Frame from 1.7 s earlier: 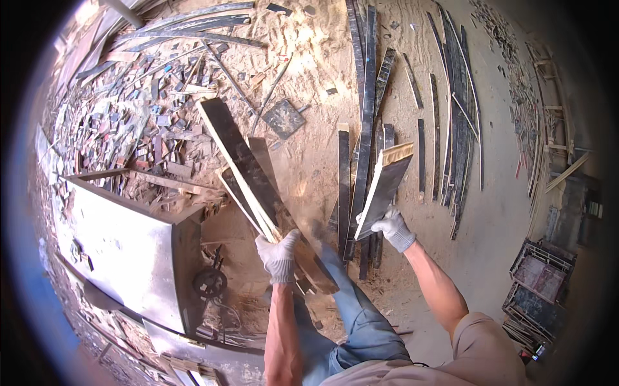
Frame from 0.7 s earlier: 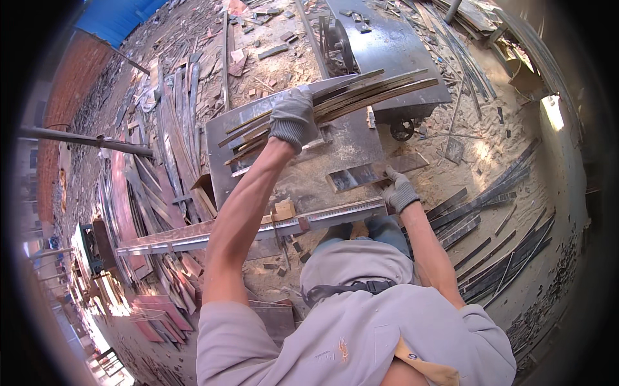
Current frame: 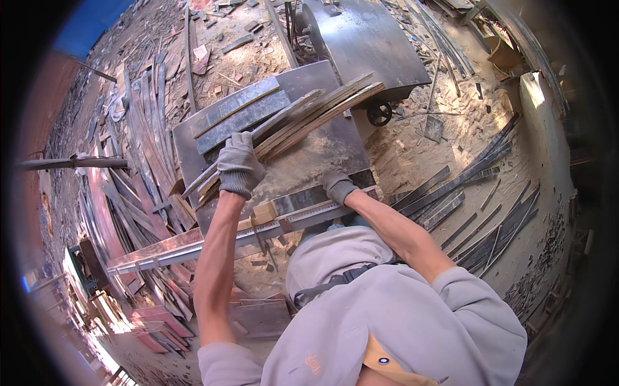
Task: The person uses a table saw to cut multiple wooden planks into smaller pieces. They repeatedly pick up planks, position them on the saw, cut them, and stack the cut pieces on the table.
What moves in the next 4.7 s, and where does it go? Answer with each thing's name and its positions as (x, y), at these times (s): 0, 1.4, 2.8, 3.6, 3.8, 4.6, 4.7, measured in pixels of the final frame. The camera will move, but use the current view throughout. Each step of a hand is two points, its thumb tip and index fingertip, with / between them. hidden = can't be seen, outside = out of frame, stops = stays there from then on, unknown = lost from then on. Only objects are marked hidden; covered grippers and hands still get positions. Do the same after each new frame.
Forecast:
bundle of plywood planks: (285, 130) (236, 61) stops
dark patterned plywood plank: (319, 195) (343, 195) (331, 109) (306, 59) (293, 68) (315, 111) (317, 110)
sliding saw table with ruler fence: (280, 154) (280, 154) (251, 82) (241, 39) (242, 43) (251, 78) (251, 76)
short patterned plywood piece: hidden hidden hidden hidden (358, 65) (351, 108) (346, 108)
left hand: (256, 158)/(246, 138) (298, 217)/(281, 187) (307, 138)/(301, 107) (287, 83)/(281, 61) (289, 92)/(281, 66) (322, 135)/(302, 103) (321, 135)/(300, 105)
right hand: (324, 183)/(323, 176) (402, 179)/(401, 166) (390, 105)/(378, 85) (365, 62)/(358, 45) (375, 80)/(375, 57) (352, 108)/(335, 95) (351, 108)/(333, 97)

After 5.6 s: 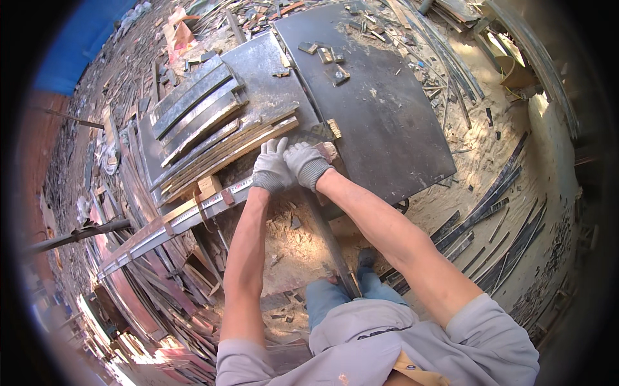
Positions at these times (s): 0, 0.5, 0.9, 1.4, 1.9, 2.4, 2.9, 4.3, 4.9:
bundle of plywood planks: (230, 152) (230, 152) (230, 152) (230, 152) (230, 152) (230, 152) (291, 282) (295, 316) (295, 316)
dark patterned plywood plank: (308, 140) (309, 139) (339, 191) (373, 224) hidden hidden hidden hidden hidden
worn black plywood plank: hidden hidden hidden hidden hidden (282, 253) (279, 258) (224, 267) (290, 267)
sliding saw table with ruler fence: (232, 121) (236, 120) (259, 158) (260, 207) (276, 258) stops
short patterned plywood piece: (311, 138) (313, 138) (343, 189) (378, 223) hidden hidden hidden hidden hidden
left hand: (295, 172)/(283, 138) (302, 173)/(290, 135) (330, 225)/(320, 191) (311, 266)/(306, 237) (368, 304)/(363, 291) (221, 298)/(204, 297) (264, 285)/(245, 269) (189, 278)/(192, 273) (265, 286)/(265, 283)
right hand: (293, 167)/(290, 158) (301, 170)/(296, 152) (355, 195)/(373, 190) (388, 224)/(386, 231) (445, 259)/(449, 246) (382, 232)/(399, 208) (362, 247)/(367, 231) (344, 260)/(346, 239) (351, 252)/(351, 242)

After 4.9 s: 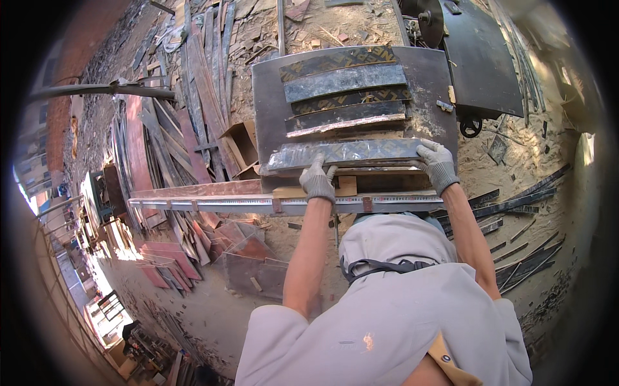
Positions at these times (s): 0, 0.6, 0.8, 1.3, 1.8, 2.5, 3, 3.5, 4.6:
bundle of plywood planks: (353, 169) (353, 169) (353, 169) (353, 169) (353, 169) (353, 169) (353, 169) (353, 169) (348, 147)
worn black plywood plank: (343, 153) (262, 188) (271, 198) (341, 158) (351, 146) (369, 211) (379, 215) (391, 202) (431, 194)
worn black plywood plank: (338, 149) (348, 152) (334, 164) (397, 185) (431, 198) (365, 228) (380, 226) (404, 206) (439, 189)
left hand: (317, 156)/(315, 156) (208, 182)/(230, 167) (224, 193)/(242, 185) (290, 126)/(319, 120) (350, 102)/(371, 115) (370, 232)/(387, 212) (387, 239)/(391, 202) (387, 220)/(400, 201) (335, 155)/(340, 137)
right hand: (417, 146)/(416, 141) (388, 170)/(388, 145) (405, 184)/(401, 170) (446, 220)/(438, 191) (507, 168)/(503, 140) (425, 211)/(416, 190) (433, 214)/(429, 203) (447, 208)/(455, 174) (495, 189)/(498, 180)

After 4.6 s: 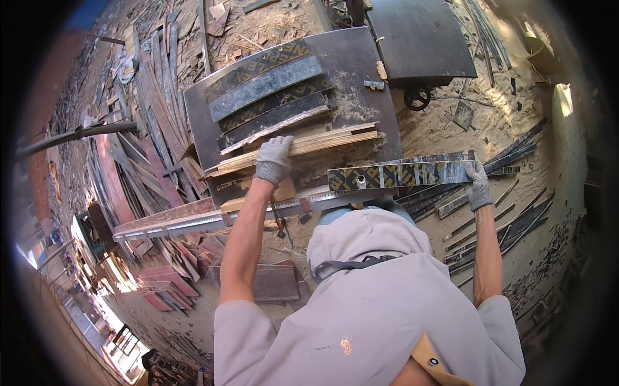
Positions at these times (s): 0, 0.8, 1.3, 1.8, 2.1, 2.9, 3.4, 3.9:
bundle of plywood planks: (295, 148) (276, 139) stops
worn black plywood plank: (401, 177) (361, 169) (350, 173) (344, 130) (334, 92) (323, 33) (320, 31) (327, 86)
worn black plywood plank: (401, 173) (361, 167) (350, 171) (344, 127) (335, 89) (323, 30) (321, 29) (327, 82)
sliding saw table with ruler fence: (295, 118) (295, 118) (295, 118) (288, 75) (279, 43) (271, 2) (279, 2) (283, 40)
small plywood offcuts: hidden hidden hidden hidden hidden hidden (417, 59) (431, 108)
left hand: (288, 157)/(290, 138) (342, 178)/(338, 161) (341, 180)/(335, 163) (326, 134)/(322, 121) (317, 92)/(312, 83) (300, 32)/(295, 28) (297, 31)/(292, 28) (306, 88)/(301, 80)
right hand: (467, 163)/(469, 153) (418, 164)/(435, 140) (414, 169)/(410, 154) (411, 128)/(401, 107) (409, 92)/(394, 69) (390, 35)/(378, 17) (427, 61)/(417, 63) (440, 121)/(434, 110)

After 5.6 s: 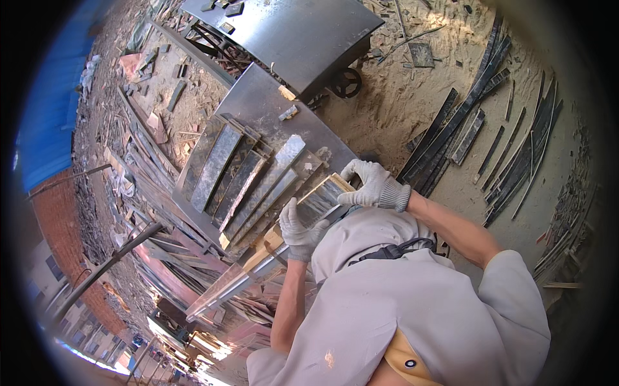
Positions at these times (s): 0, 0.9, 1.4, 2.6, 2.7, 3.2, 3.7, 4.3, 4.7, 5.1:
worn black plywood plank: (317, 203) (304, 203) (307, 186) (357, 169) (363, 168) (359, 163) (317, 117) (270, 66) (254, 91) (280, 87)
worn black plywood plank: (321, 206) (316, 205) (313, 187) (361, 173) (366, 171) (362, 165) (320, 119) (273, 67) (255, 92) (281, 90)
sliding saw table with ruler fence: (261, 164) (261, 164) (261, 164) (261, 164) (261, 164) (259, 166) (218, 126) (182, 86) (186, 91) (240, 166)
short patterned plywood piece: hidden hidden hidden hidden hidden hidden hidden hidden (340, 71) (348, 97)
left hand: (319, 216)/(294, 202) (317, 232)/(308, 202) (320, 226)/(295, 207) (355, 196)/(333, 173) (361, 201)/(332, 180) (363, 199)/(332, 176) (316, 154)/(291, 132) (263, 103)/(244, 85) (269, 104)/(244, 91) (277, 100)/(275, 104)
right hand: (343, 201)/(343, 177) (316, 171)/(308, 145) (318, 154)/(310, 144) (387, 136)/(381, 126) (396, 129)/(389, 121) (399, 128)/(392, 117) (366, 83)/(347, 72) (319, 38)/(299, 29) (348, 81)/(347, 83) (348, 115)/(344, 109)

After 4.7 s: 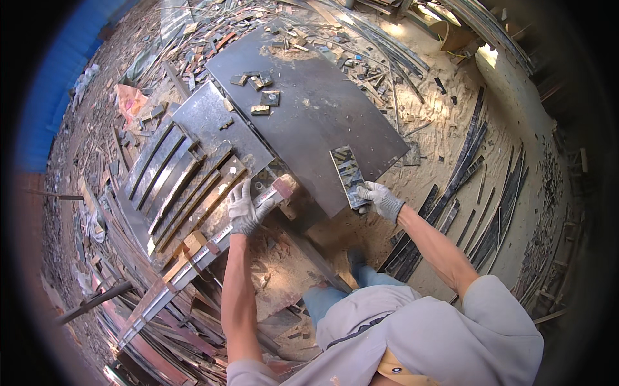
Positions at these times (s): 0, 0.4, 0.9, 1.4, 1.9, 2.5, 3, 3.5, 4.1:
bundle of plywood planks: (198, 205) (198, 205) (198, 205) (198, 205) (278, 299) (298, 281) (284, 284) stops
worn black plywood plank: (259, 183) (292, 189) (449, 247) hidden hidden hidden hidden hidden hidden
worn black plywood plank: (260, 185) (293, 193) (448, 249) hidden hidden hidden hidden hidden hidden
sliding saw table with ruler fence: (193, 174) (262, 281) stops
short patterned plywood piece: (349, 178) (359, 211) (452, 244) hidden hidden hidden hidden hidden hidden
left hand: (275, 202)/(247, 180) (288, 204)/(284, 206) (349, 281)/(344, 276) (302, 311)/(278, 307) (277, 310)/(245, 304) (294, 281)/(288, 263) (283, 274)/(265, 256) (291, 276)/(276, 256) (293, 276)/(285, 262)
right hand: (357, 190)/(354, 190) (359, 229)/(354, 221) (450, 250)/(443, 253) (383, 260)/(382, 225) (334, 272)/(305, 245) (352, 240)/(342, 205) (343, 249)/(338, 214) (359, 231)/(348, 203) (345, 249)/(335, 225)

